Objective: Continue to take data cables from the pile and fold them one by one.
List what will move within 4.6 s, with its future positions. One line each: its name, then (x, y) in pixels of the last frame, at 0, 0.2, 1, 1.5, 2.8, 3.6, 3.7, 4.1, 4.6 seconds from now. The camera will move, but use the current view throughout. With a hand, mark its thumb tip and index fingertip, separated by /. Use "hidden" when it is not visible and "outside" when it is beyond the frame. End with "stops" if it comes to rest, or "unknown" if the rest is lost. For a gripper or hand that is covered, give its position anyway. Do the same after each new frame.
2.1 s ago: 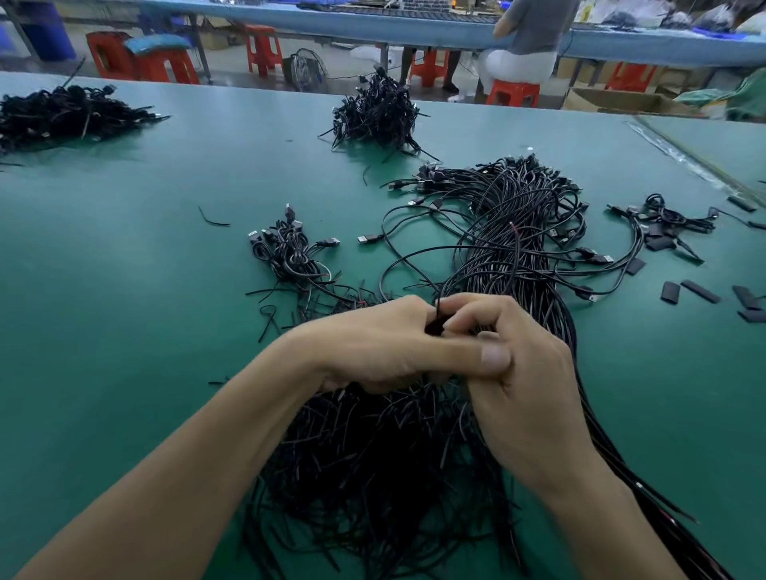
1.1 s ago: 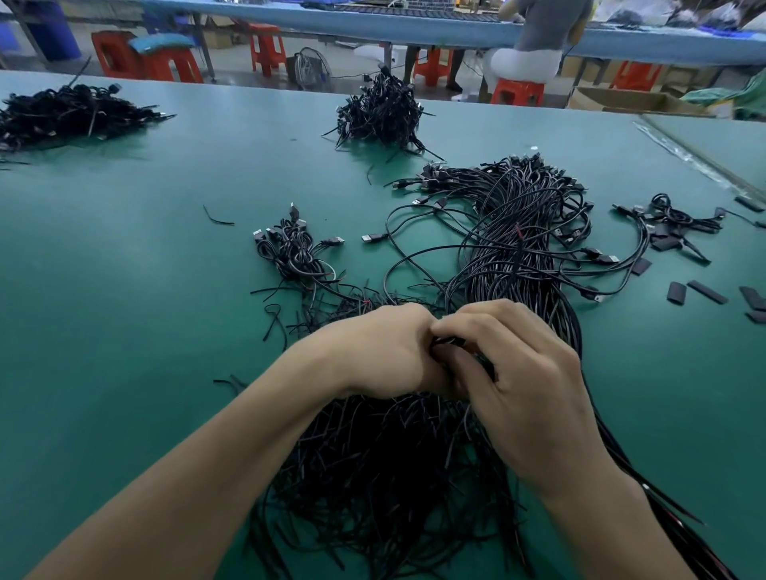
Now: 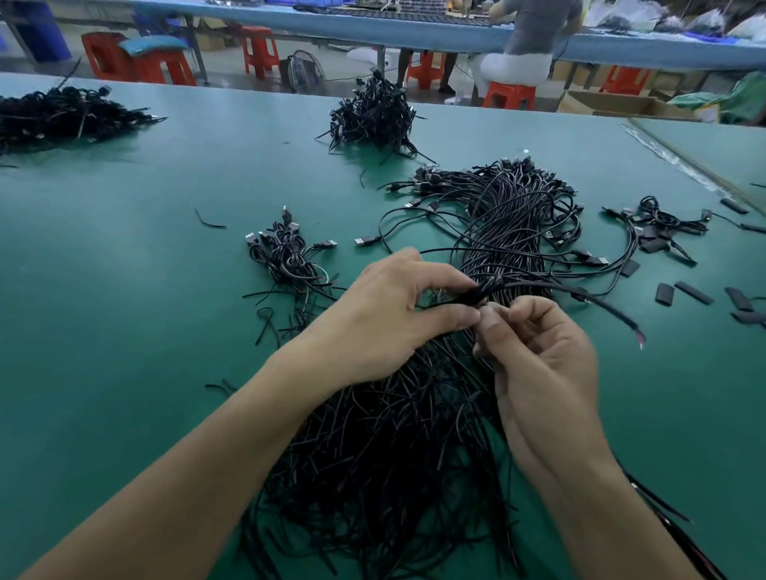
black USB data cable: (476, 294) (488, 294) (489, 312) (495, 297) (476, 339) (486, 309) (477, 318) (472, 302) (483, 285)
left hand: (477, 309)/(482, 292) (476, 307)/(498, 282) (449, 321)/(477, 333) (476, 280)/(459, 335) (500, 356)/(519, 332) (473, 253)/(476, 299) (478, 247)/(461, 314) (480, 333)/(492, 319) (491, 318)/(487, 299)
right hand: (477, 314)/(503, 318) (486, 317)/(504, 313) (502, 312)/(528, 314) (488, 310)/(522, 317) (507, 305)/(550, 322) (483, 321)/(524, 329) (475, 326)/(512, 338) (467, 326)/(507, 336) (490, 319)/(512, 325)

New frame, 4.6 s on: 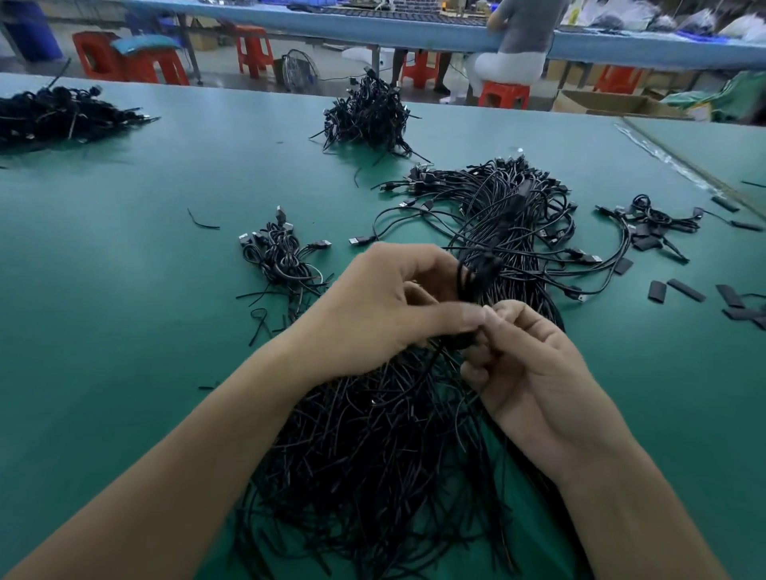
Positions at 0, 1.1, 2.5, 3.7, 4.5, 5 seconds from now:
black USB data cable: hidden hidden (432, 304) (441, 282) (440, 312) (431, 301)
left hand: (484, 317)/(480, 298) (359, 246)/(366, 234) (424, 264)/(439, 239) (435, 293)/(364, 330) (452, 304)/(414, 329) (431, 279)/(397, 296)
right hand: (483, 318)/(505, 324) (457, 338)/(453, 343) (438, 316)/(427, 334) (462, 323)/(503, 258) (448, 327)/(441, 329) (460, 356)/(472, 304)

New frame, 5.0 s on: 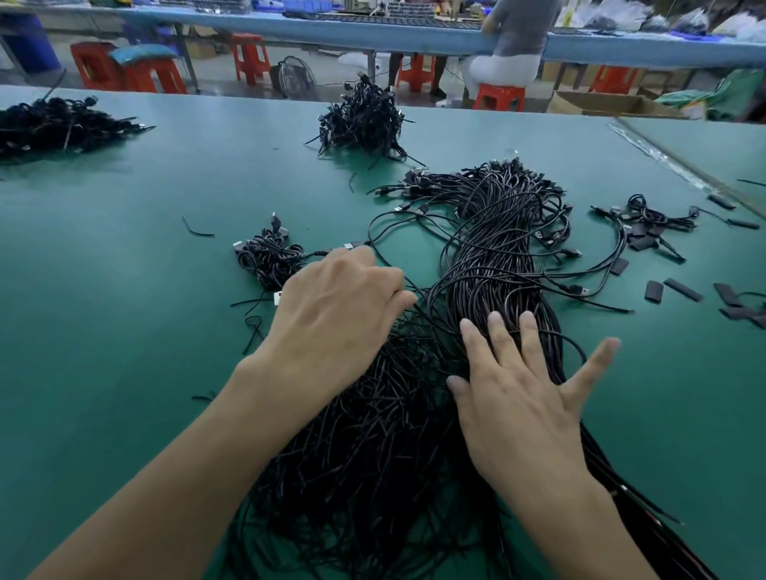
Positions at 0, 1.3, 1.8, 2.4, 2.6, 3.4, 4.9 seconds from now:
black USB data cable: (424, 306) (435, 330) (394, 330) (450, 343) (422, 338) (450, 329) (427, 365)
left hand: (423, 284)/(389, 302) (451, 283)/(468, 341) (451, 255)/(483, 319) (460, 301)/(450, 369) (461, 294)/(429, 369) (453, 299)/(434, 369) (473, 279)/(485, 371)
right hand: (455, 361)/(467, 308) (440, 332)/(433, 342) (463, 316)/(449, 345) (459, 323)/(454, 340) (477, 310)/(463, 324) (446, 328)/(446, 331) (451, 322)/(454, 319)

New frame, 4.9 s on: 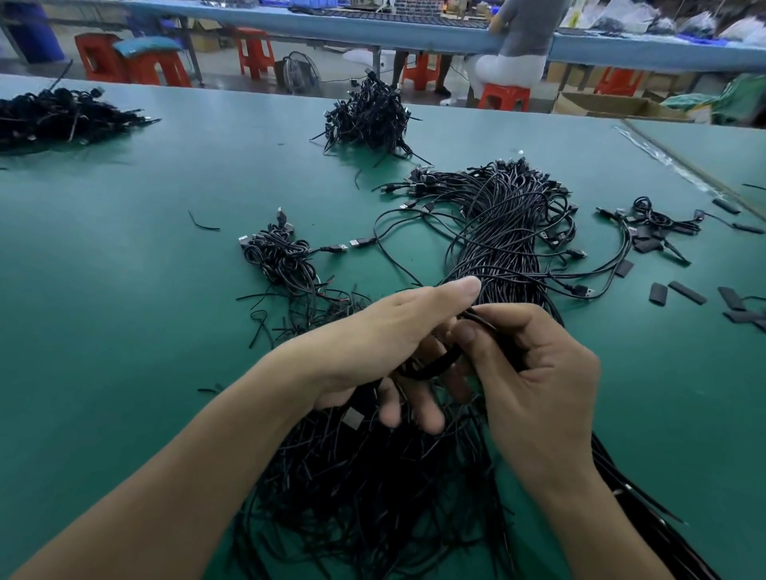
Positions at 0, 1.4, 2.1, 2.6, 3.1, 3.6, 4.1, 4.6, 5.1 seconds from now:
black USB data cable: (436, 361) (389, 258) (458, 309) (450, 313) (430, 340) (424, 342) (449, 369) (447, 342) (434, 344)
left hand: (483, 277)/(494, 368) (393, 209)/(360, 285) (456, 259)/(448, 306) (454, 270)/(409, 329) (498, 390)/(439, 392) (444, 384)/(414, 384) (452, 351)/(435, 369) (462, 316)/(467, 358) (454, 315)/(456, 348)
right hand: (461, 320)/(464, 316) (466, 315)/(472, 319) (470, 313)/(469, 318) (448, 329)/(442, 328) (444, 342)/(437, 338) (440, 342)/(428, 339) (461, 333)/(450, 329) (476, 320)/(465, 313) (466, 323)/(458, 320)

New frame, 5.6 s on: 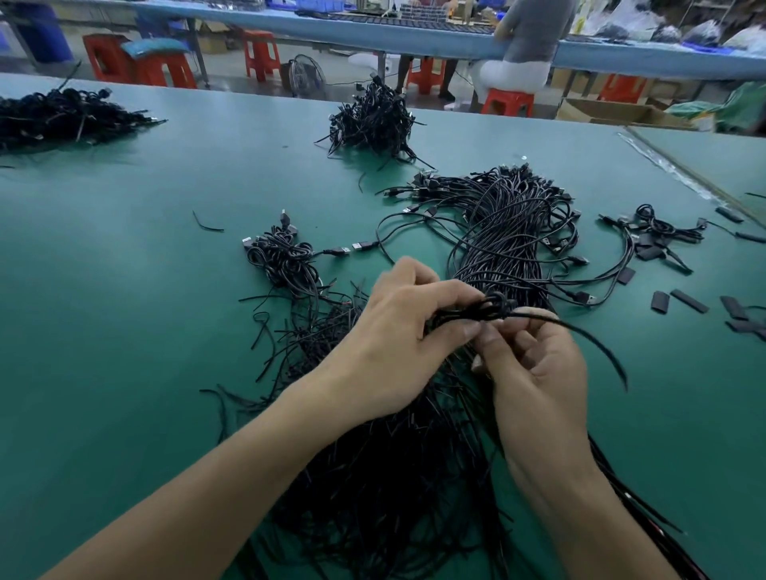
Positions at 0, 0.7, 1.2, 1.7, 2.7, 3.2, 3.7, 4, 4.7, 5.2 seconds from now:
black USB data cable: (479, 311) (476, 306) (458, 343) (477, 302) (486, 338) (458, 325) (471, 327) (393, 265) hidden hidden
left hand: (474, 321)/(489, 305) (482, 332)/(486, 277) (435, 312)/(475, 333) (466, 323)/(460, 322) (449, 342)/(498, 353) (465, 270)/(484, 331) (478, 343)/(495, 313) (405, 257)/(394, 233) (357, 245)/(365, 225) (416, 304)/(440, 293)
right hand: (475, 326)/(496, 324) (471, 338)/(492, 337) (478, 330)/(499, 331) (469, 319)/(498, 333) (497, 315)/(534, 333) (463, 331)/(502, 345) (474, 344)/(507, 346) (488, 320)/(497, 327) (439, 353)/(447, 358) (440, 347)/(449, 355)

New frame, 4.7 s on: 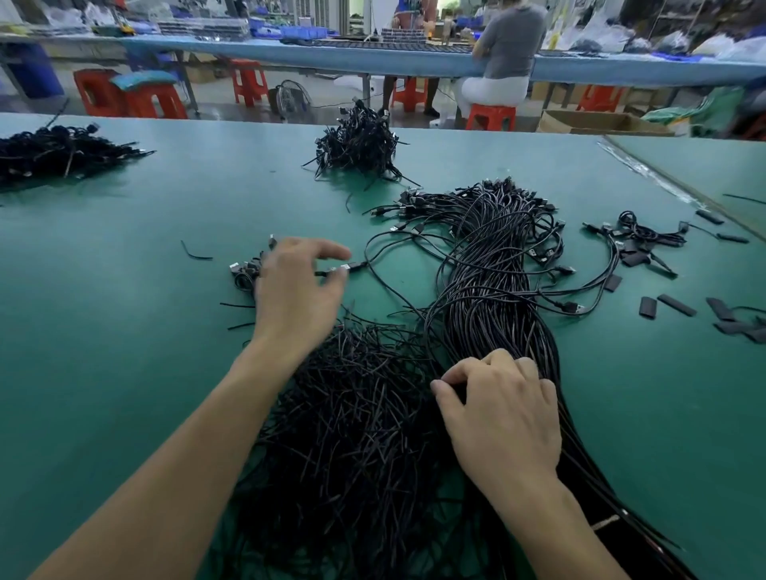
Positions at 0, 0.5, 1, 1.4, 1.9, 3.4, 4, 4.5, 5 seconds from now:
black USB data cable: hidden hidden (428, 331) (393, 293) (351, 298) (449, 330) (412, 330) (431, 323) (395, 346)
left hand: (343, 268)/(349, 248) (404, 325)/(427, 313) (417, 333)/(433, 271) (349, 218)/(360, 237) (269, 196)/(298, 221) (448, 308)/(406, 330) (394, 236)/(453, 249) (446, 315)/(456, 357) (444, 291)/(465, 361)
right hand: (430, 373)/(438, 378) (430, 367)/(440, 374) (432, 344)/(428, 340) (457, 335)/(447, 341) (442, 365)/(443, 321) (464, 333)/(449, 323) (417, 352)/(403, 335) (442, 341)/(436, 353) (466, 326)/(432, 335)

